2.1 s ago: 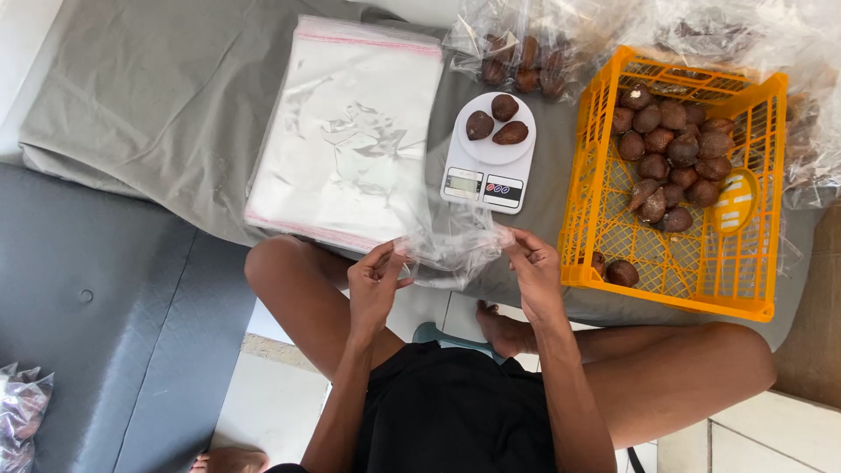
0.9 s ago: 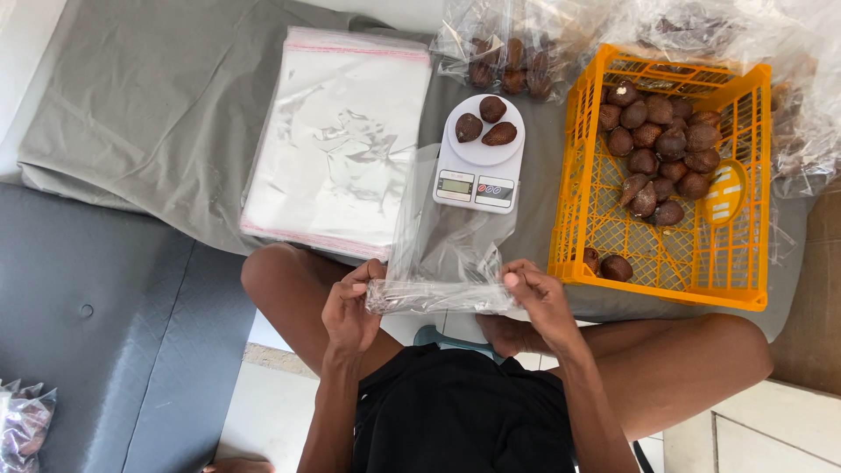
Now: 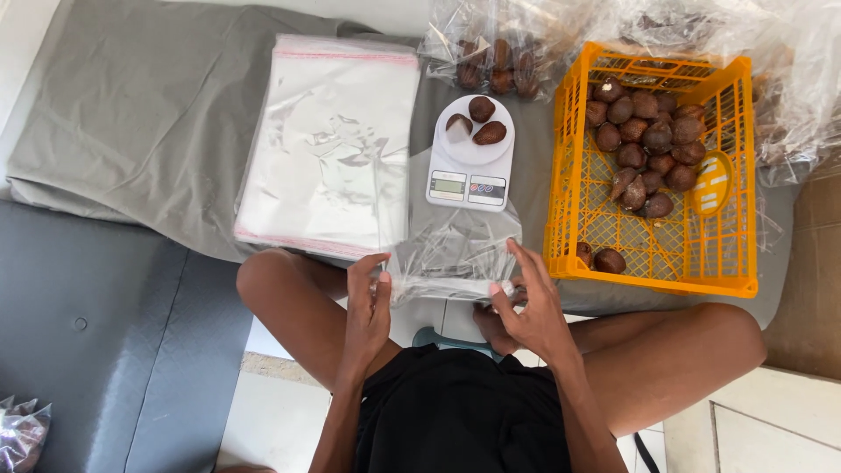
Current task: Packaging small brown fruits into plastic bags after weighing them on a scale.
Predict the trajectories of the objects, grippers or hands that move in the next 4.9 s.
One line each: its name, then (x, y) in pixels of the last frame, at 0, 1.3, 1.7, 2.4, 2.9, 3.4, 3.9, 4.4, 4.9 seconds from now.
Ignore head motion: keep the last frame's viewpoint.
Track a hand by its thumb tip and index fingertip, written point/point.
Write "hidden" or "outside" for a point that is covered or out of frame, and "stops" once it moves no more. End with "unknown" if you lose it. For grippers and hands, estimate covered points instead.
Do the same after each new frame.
clear plastic bag: (449, 256) (445, 236) (442, 239) (449, 272) (454, 279) (439, 267) (438, 275) (447, 265) (459, 259)
left hand: (382, 275)/(386, 256) (395, 267)/(367, 255) (399, 268)/(384, 255) (394, 271)/(401, 278) (383, 277)/(386, 283) (393, 293)/(384, 304) (395, 300)/(382, 288) (387, 282)/(381, 259) (400, 288)/(395, 247)
right hand: (497, 288)/(508, 239) (501, 258)/(516, 251) (482, 262)/(497, 241) (497, 278)/(491, 275) (524, 279)/(510, 284) (487, 301)/(483, 267) (487, 310)/(469, 268) (487, 301)/(501, 242) (495, 307)/(525, 239)

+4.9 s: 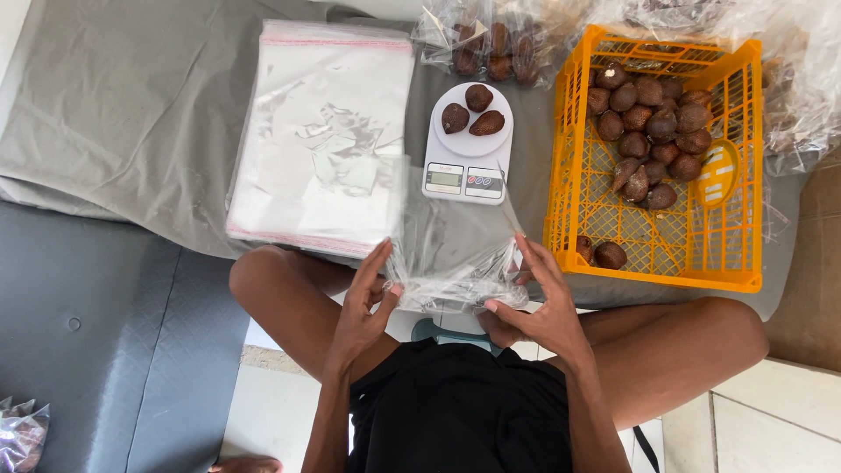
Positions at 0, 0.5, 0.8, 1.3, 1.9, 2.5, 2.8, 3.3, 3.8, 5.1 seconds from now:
clear plastic bag: (453, 258) (448, 251) (454, 249) (456, 246) (459, 232) (454, 275) (467, 294) (446, 290) (437, 279) (464, 255)
left hand: (393, 288)/(388, 246) (391, 283)/(367, 237) (430, 316)/(379, 235) (407, 276)/(387, 252) (423, 272)/(402, 254) (406, 276)/(415, 266) (401, 286)/(414, 283) (371, 291)/(375, 297) (408, 295)/(383, 322) (429, 313)/(390, 238)
right hand: (491, 306)/(522, 236) (480, 310)/(524, 227) (499, 286)/(530, 225) (510, 271)/(528, 266) (502, 265)/(505, 251) (506, 280)/(498, 266) (531, 288)/(517, 287) (510, 273)/(495, 303) (482, 299)/(466, 275) (494, 307)/(515, 233)

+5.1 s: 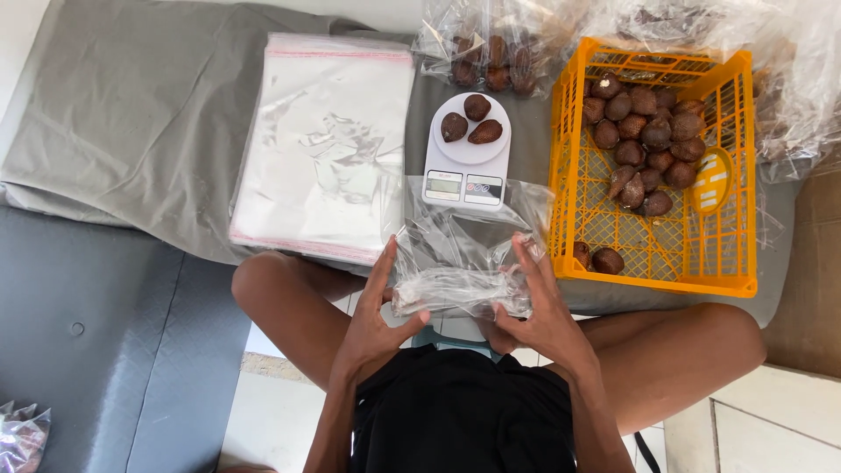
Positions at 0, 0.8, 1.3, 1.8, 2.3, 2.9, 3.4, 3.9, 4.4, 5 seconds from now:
clear plastic bag: (463, 259) (454, 248) (459, 241) (455, 237) (452, 266) (464, 289) (441, 292) (476, 293) (498, 284) (461, 266)
left hand: (428, 317)/(391, 243) (409, 286)/(388, 242) (390, 280)/(377, 260) (414, 274)/(394, 255) (409, 273)/(419, 269) (393, 280)/(400, 284) (388, 278)/(373, 315) (414, 297)/(396, 269) (439, 304)/(446, 264) (395, 292)/(379, 231)
right hand: (493, 311)/(513, 238) (500, 273)/(516, 255) (511, 267)/(529, 252) (496, 273)/(507, 260) (498, 275)/(491, 270) (534, 276)/(520, 285) (491, 294)/(521, 284) (549, 256)/(537, 272) (586, 244)/(573, 265) (513, 308)/(559, 253)

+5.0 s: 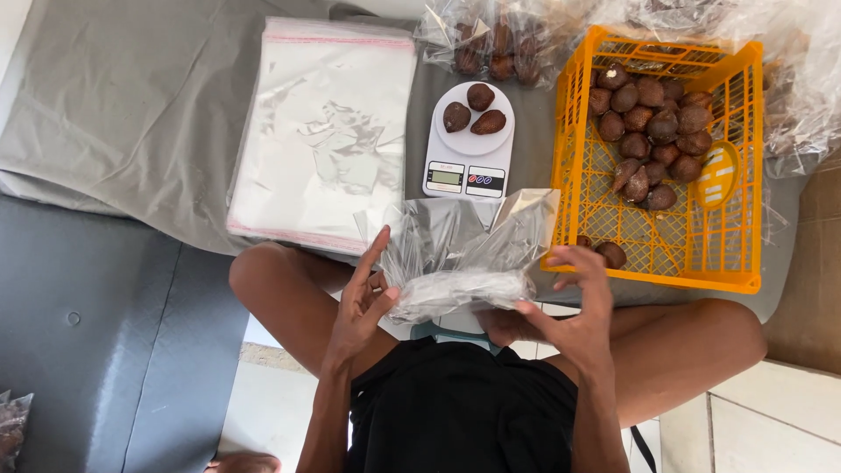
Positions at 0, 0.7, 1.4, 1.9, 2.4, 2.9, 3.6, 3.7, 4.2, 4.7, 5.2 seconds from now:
clear plastic bag: (463, 260) (476, 247) (470, 234) (462, 271) (471, 303) (469, 307) (453, 280) (456, 278) (465, 274) (452, 259) (459, 270)
left hand: (395, 286)/(379, 224) (431, 298)/(381, 233) (421, 274)/(408, 249) (412, 279)/(421, 276) (413, 292)/(421, 296) (399, 290)/(376, 320) (404, 284)/(392, 303) (402, 284)/(380, 266) (413, 286)/(399, 242) (394, 270)/(364, 234) (423, 282)/(391, 241)
right hand: (515, 303)/(562, 247) (532, 278)/(537, 252) (515, 269)/(526, 250) (510, 285)/(503, 274) (534, 302)/(520, 305) (544, 288)/(520, 310) (506, 287)/(514, 243) (508, 284)/(524, 240) (516, 283)/(542, 234) (498, 284)/(537, 230) (503, 269)/(519, 237)

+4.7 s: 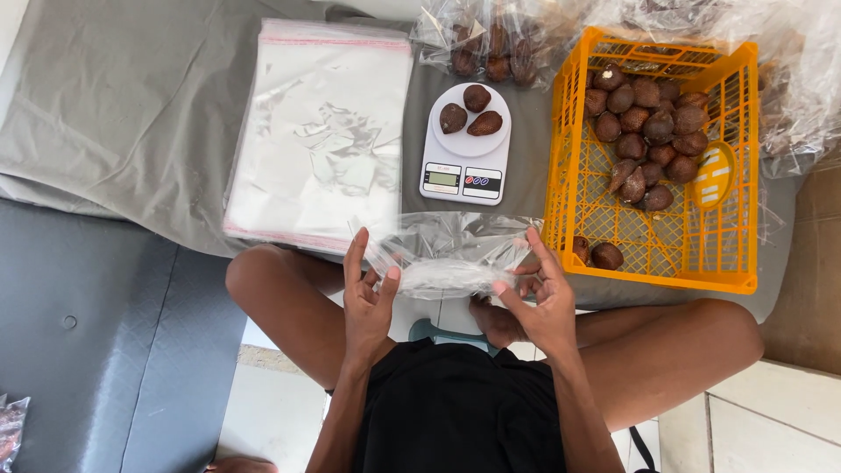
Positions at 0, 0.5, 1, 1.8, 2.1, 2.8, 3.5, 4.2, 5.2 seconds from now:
clear plastic bag: (449, 260) (456, 271) (460, 278) (448, 273) (452, 273) (448, 267) (441, 252) (444, 244) (435, 242)
elongated brown fruit: (485, 124) (485, 124) (485, 124) (485, 124) (485, 124) (480, 132) (441, 260) (394, 254) (394, 254)
left hand: (391, 271)/(362, 234) (420, 283)/(388, 241) (424, 293)/(442, 285) (427, 287)/(417, 245) (423, 285)/(418, 251) (422, 289)/(416, 257) (433, 280)/(422, 233) (419, 274)/(397, 224) (417, 271)/(397, 223)
right hand: (495, 285)/(534, 231) (500, 270)/(517, 237) (509, 285)/(493, 281) (488, 245)/(488, 222) (497, 162)/(508, 136) (481, 146)/(498, 126) (454, 273)/(469, 246) (480, 188)/(477, 177) (455, 145)/(466, 113)

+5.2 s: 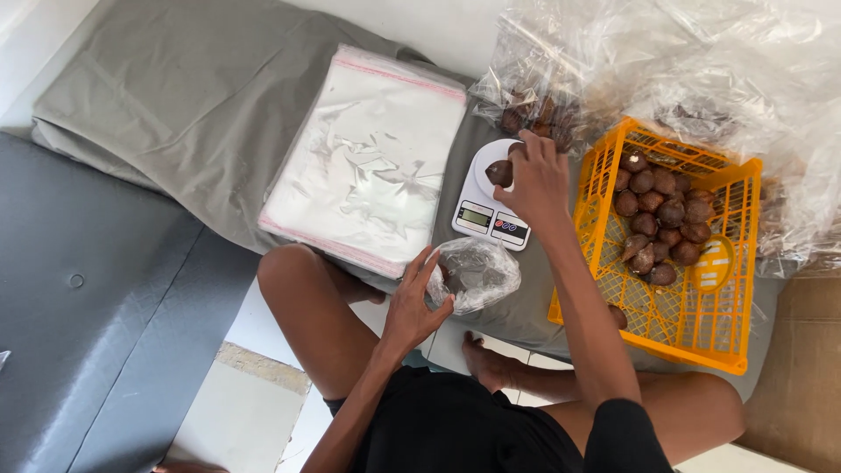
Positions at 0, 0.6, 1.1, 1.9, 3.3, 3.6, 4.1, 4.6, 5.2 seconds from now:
plump dark brown fruit: (501, 172) (472, 270) (478, 270) (470, 273) stops
small round brown fruit: (516, 151) (516, 151) (516, 151) (516, 151) (519, 155) (518, 162) (487, 263) (479, 272) (484, 273)
left hand: (451, 296)/(440, 249) (465, 303)/(457, 254) (461, 300)/(455, 251) (446, 294)/(444, 238) (454, 301)/(440, 248) (451, 299)/(437, 247) (455, 295)/(438, 244) (465, 301)/(452, 250) (463, 289)/(454, 259)
right hand: (499, 190)/(514, 165) (474, 286)/(485, 265) (479, 287)/(481, 255) (502, 274)/(492, 277) (527, 150)/(520, 145) (517, 170)/(526, 149) (500, 279)/(488, 251) (494, 266)/(483, 261) (487, 280)/(506, 259)

